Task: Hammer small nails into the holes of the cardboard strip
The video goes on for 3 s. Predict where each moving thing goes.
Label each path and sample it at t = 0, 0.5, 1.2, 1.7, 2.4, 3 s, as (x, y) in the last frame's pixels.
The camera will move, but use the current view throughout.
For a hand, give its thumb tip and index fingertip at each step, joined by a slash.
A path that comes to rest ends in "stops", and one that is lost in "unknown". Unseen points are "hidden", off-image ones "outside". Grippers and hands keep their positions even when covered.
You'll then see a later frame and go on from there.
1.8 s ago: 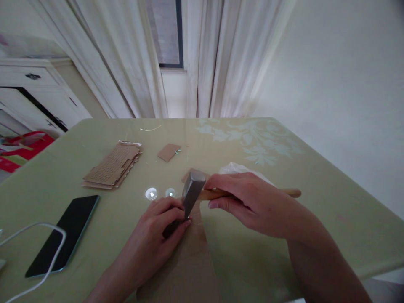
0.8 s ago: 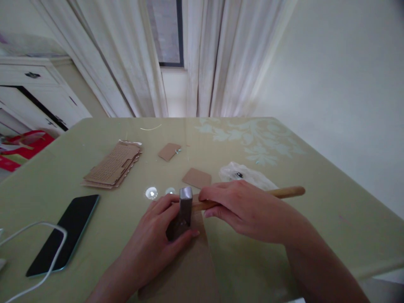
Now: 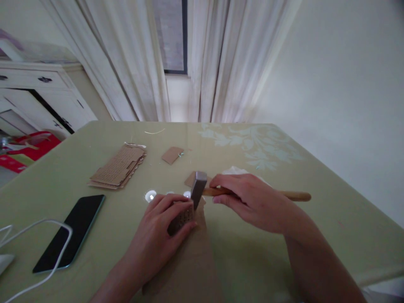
hammer with wooden handle: (224, 192) (226, 179) (225, 174) (210, 199) (206, 200) (217, 181)
long perforated cardboard strip with nails: (188, 261) (187, 256) (186, 251) stops
left hand: (192, 220)/(194, 206) (191, 214)/(191, 202) (178, 196)/(181, 194) (179, 195)/(181, 203) (178, 197)/(180, 203) (181, 207)/(182, 199)
right hand: (213, 195)/(212, 197) (211, 179)/(210, 174) (209, 173)/(211, 173) (199, 206)/(198, 206) (194, 208)/(193, 211) (202, 182)/(201, 178)

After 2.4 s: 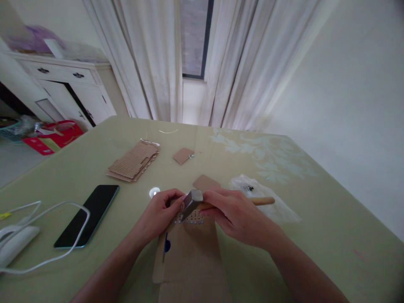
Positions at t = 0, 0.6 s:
hammer with wooden handle: (216, 205) (228, 188)
left hand: (187, 198)/(189, 204) (190, 208)/(190, 201)
right hand: (204, 210)/(202, 214) (214, 186)/(213, 182)

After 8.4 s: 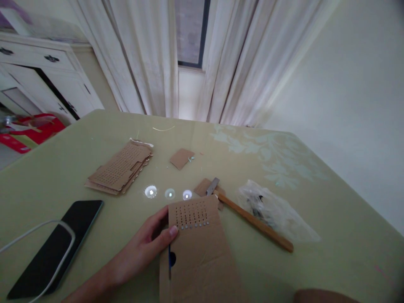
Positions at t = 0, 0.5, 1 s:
left hand: (178, 223)/(185, 204) (178, 224)/(186, 206) (161, 226)/(176, 212)

